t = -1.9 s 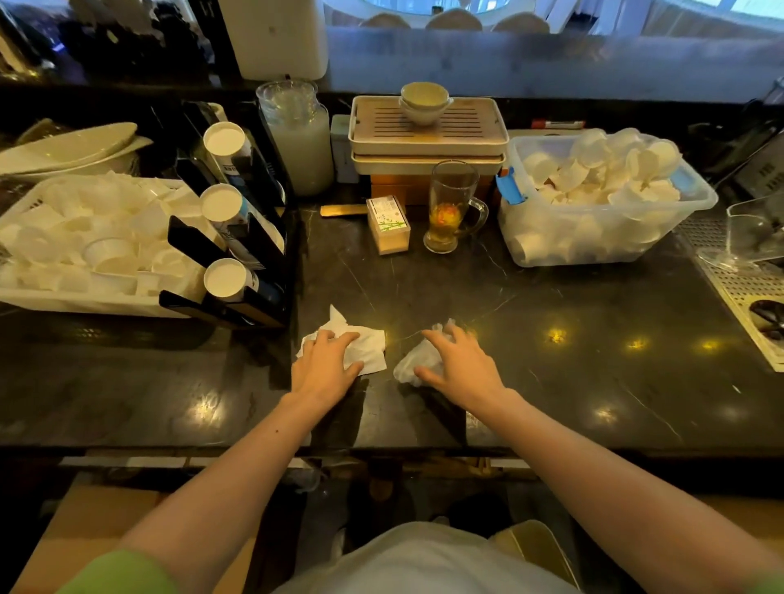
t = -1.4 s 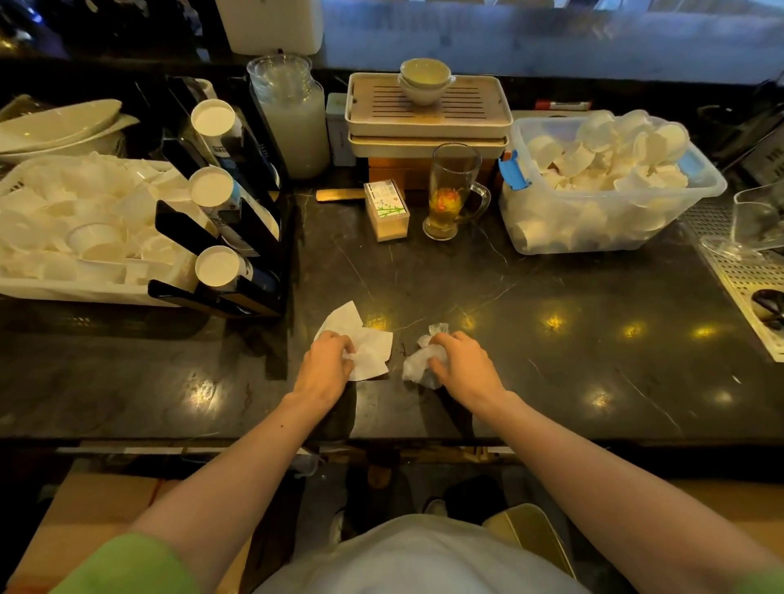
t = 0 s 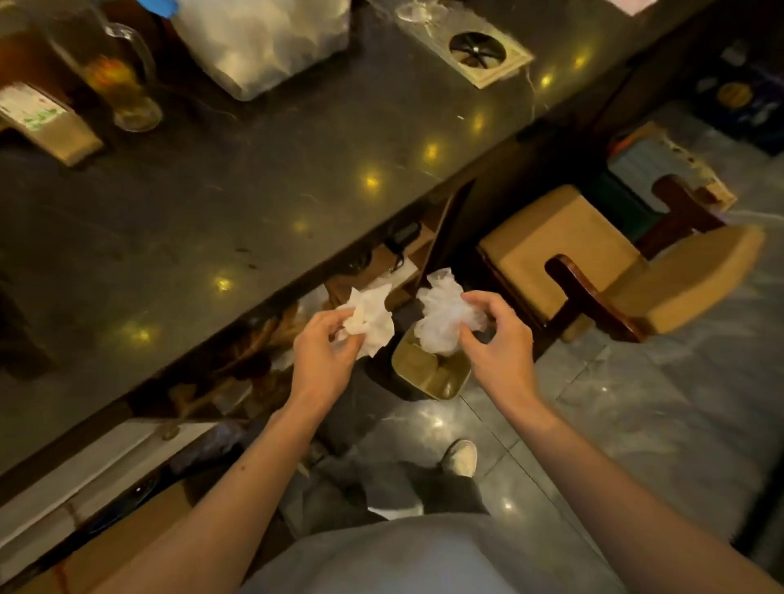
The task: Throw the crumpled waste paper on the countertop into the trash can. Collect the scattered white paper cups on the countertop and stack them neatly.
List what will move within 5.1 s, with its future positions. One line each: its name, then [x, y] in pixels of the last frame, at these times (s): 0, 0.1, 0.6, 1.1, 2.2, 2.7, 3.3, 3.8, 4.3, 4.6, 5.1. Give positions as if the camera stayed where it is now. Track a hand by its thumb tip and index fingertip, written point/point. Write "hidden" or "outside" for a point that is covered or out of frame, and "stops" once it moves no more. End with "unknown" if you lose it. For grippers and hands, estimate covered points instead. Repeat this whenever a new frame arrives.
white paper napkin: [369, 318] [401, 326] [450, 342] [422, 355] [425, 356] [437, 355] [437, 355] hidden hidden hidden hidden
crumpled translucent paper: [446, 314] [470, 324] [493, 351] [452, 365] [439, 360] [449, 360] [449, 360] hidden hidden hidden hidden
left hand: [363, 327]/[355, 305] [395, 335]/[390, 313] [442, 351]/[437, 338] [418, 358]/[414, 349] [425, 359]/[422, 350] [455, 355]/[453, 349] [602, 316]/[594, 303] outside outside outside outside
right hand: [458, 323]/[462, 296] [487, 335]/[490, 310] [501, 356]/[504, 342] [454, 364]/[460, 359] [445, 368]/[445, 359] [473, 355]/[474, 351] [638, 324]/[649, 314] outside outside outside outside

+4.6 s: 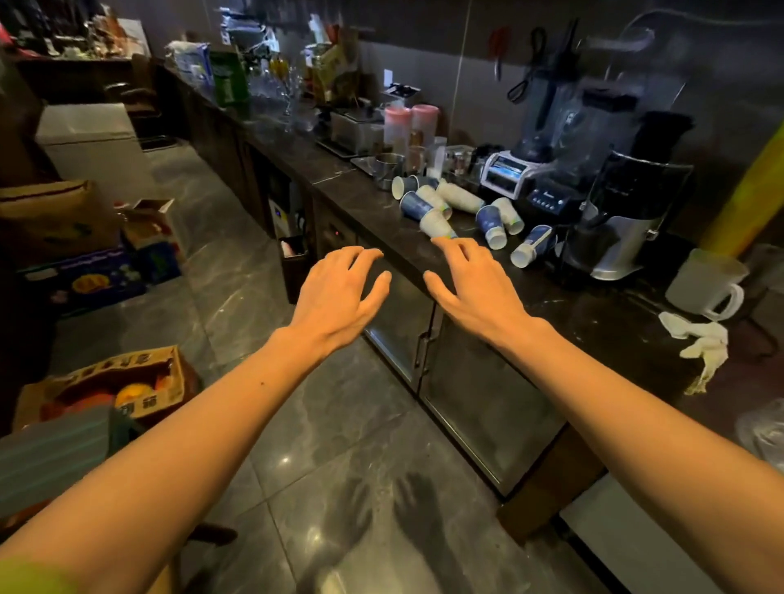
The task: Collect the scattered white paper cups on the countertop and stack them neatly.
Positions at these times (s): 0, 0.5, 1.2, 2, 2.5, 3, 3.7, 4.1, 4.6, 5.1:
white paper cup: [437, 227] [437, 227] [437, 227] [436, 224] [437, 208] [415, 190] [407, 193] [406, 193] [403, 185] [405, 194]
two nested white paper cups: [434, 201] [434, 201] [434, 201] [434, 201] [434, 201] [434, 201] [430, 199] [437, 182] [425, 160] [413, 173]
left hand: [385, 275]/[375, 257] [409, 208]/[407, 201] [434, 205]/[432, 204] [421, 204]/[426, 202] [426, 201]/[430, 198] [411, 191]/[415, 186] [406, 194]/[405, 193] [405, 198]/[403, 186] [404, 185]/[403, 179] [406, 189]/[406, 182]
right hand: [428, 273]/[437, 238] [429, 212]/[438, 196] [450, 208]/[458, 201] [424, 218]/[448, 217] [429, 205]/[445, 206] [433, 199]/[440, 191] [427, 199]/[440, 198] [433, 184]/[448, 177] [418, 167]/[434, 156] [407, 181]/[423, 168]

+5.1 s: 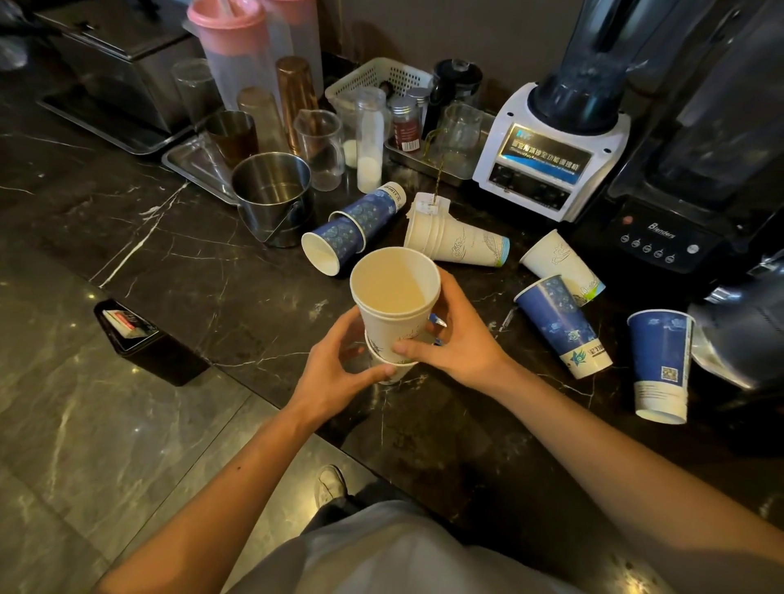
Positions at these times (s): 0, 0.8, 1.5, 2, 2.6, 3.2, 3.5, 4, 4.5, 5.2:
white paper cup: [392, 366] [418, 371] [521, 370] [523, 350] [530, 341] [531, 345] [520, 350] [508, 351] [468, 330] [462, 303]
two nested white paper cups: [396, 303] [421, 340] [536, 338] [534, 321] [536, 319] [540, 323] [521, 333] [512, 338] hidden hidden
white paper cup: [561, 266] [561, 266] [561, 266] [561, 266] [555, 255] [623, 244] [561, 292] [522, 312] [474, 295] [466, 289]
stack of white paper cups: [456, 240] [456, 240] [456, 240] [456, 240] [456, 240] [456, 240] [456, 240] [456, 240] [456, 240] [435, 234]
left hand: [397, 365]/[370, 306] [424, 374]/[404, 301] [524, 366]/[532, 304] [524, 349]/[524, 290] [530, 351]/[520, 289] [536, 351]/[528, 287] [527, 345]/[520, 282] [509, 344]/[507, 275] [468, 327]/[454, 267] [463, 318]/[445, 263]
right hand: [396, 350]/[413, 273] [440, 332]/[437, 298] [578, 328]/[566, 308] [586, 266]/[589, 254] [557, 258]/[576, 243] [622, 278]/[655, 230] [561, 325]/[588, 279] [540, 332]/[550, 288] [494, 252]/[503, 218] [430, 255]/[414, 209]

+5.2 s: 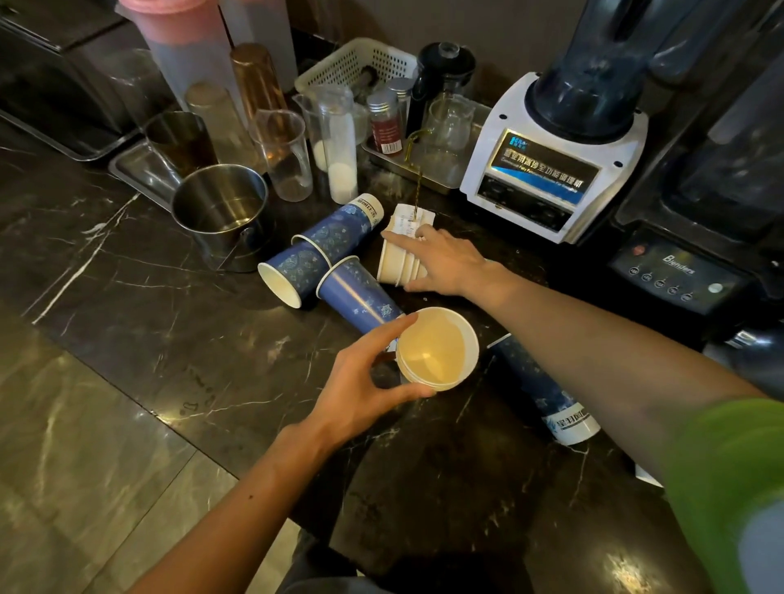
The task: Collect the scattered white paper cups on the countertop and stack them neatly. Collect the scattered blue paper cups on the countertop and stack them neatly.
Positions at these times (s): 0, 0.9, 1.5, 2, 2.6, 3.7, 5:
white paper cup: [431, 365] [428, 377] [423, 391] [424, 389] [417, 408] [180, 353] [200, 345]
stack of white paper cups: [410, 262] [530, 258] [440, 345] [440, 346] [427, 359] [160, 299] [157, 303]
blue paper cup: [543, 388] [543, 388] [543, 388] [543, 388] [543, 388] [543, 388] [529, 377]
left hand: [430, 387]/[413, 314] [431, 389]/[412, 313] [432, 392]/[416, 313] [421, 368]/[419, 308] [394, 391]/[396, 326] [105, 307]/[128, 273] [403, 324]/[362, 313]
right hand: [406, 286]/[388, 231] [552, 254]/[632, 208] [436, 381]/[479, 310] [457, 367]/[475, 309] [440, 377]/[456, 321] [153, 303]/[187, 264] [517, 365]/[559, 320]

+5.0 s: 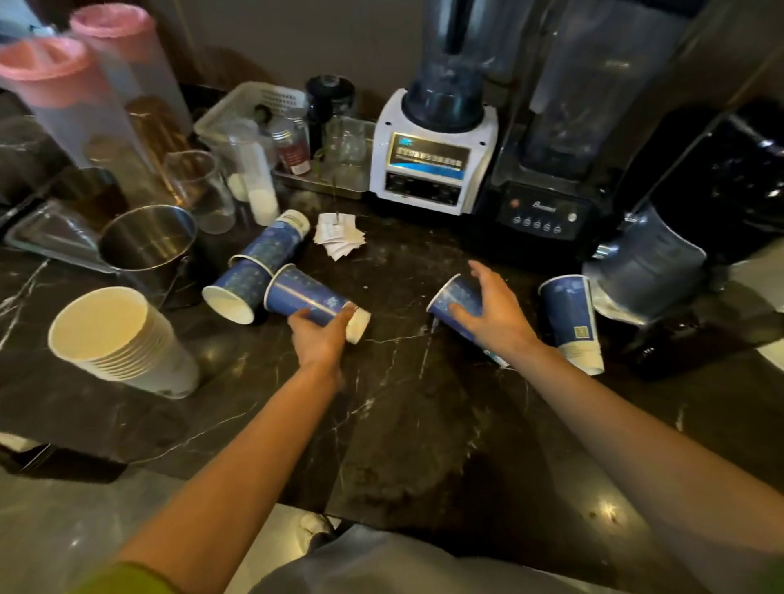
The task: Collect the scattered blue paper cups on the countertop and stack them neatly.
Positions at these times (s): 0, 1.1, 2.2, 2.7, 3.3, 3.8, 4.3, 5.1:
blue paper cup: [314, 303] [358, 293] [386, 333] [387, 337] [388, 337] [388, 337] [386, 340] [275, 357]
blue paper cup: [466, 315] [450, 260] [395, 300] [390, 305] [391, 305] [379, 310] hidden hidden
blue paper cup: [572, 322] [572, 322] [572, 322] [568, 320] [496, 247] [421, 259] [393, 301] [286, 320]
left hand: [355, 302]/[316, 306] [372, 327]/[336, 281] [397, 358]/[372, 301] [399, 360]/[373, 302] [397, 361]/[371, 302] [397, 362]/[375, 301] [398, 358]/[374, 296] [295, 367]/[251, 315]
right hand: [454, 308]/[475, 266] [441, 269]/[485, 220] [434, 318]/[454, 270] [547, 332]/[588, 319] [478, 280]/[518, 231] [403, 314]/[441, 242] [390, 313]/[413, 246] [305, 277]/[308, 245]

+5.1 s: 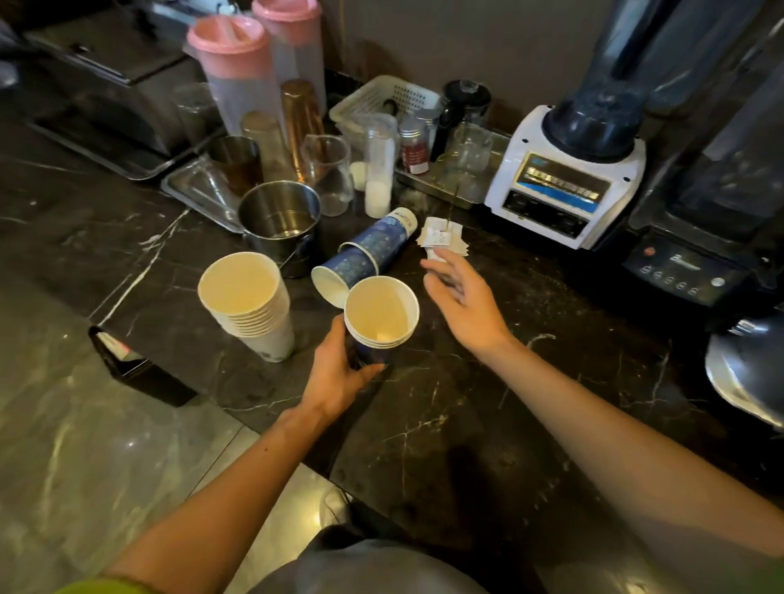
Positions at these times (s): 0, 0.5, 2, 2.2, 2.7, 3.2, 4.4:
two nested blue paper cups: [365, 255] [367, 256] [455, 186] [443, 226] [386, 268] [378, 304] [381, 308]
left hand: [388, 365]/[359, 305] [378, 365]/[349, 309] [382, 368]/[351, 312] [383, 368]/[353, 312] [383, 370]/[357, 312] [398, 371]/[350, 296] [304, 377]/[286, 361]
right hand: [424, 282]/[431, 251] [380, 276]/[360, 223] [479, 191]/[485, 175] [462, 232]/[469, 201] [382, 311]/[401, 250] [381, 310]/[406, 235] [374, 364]/[396, 290]

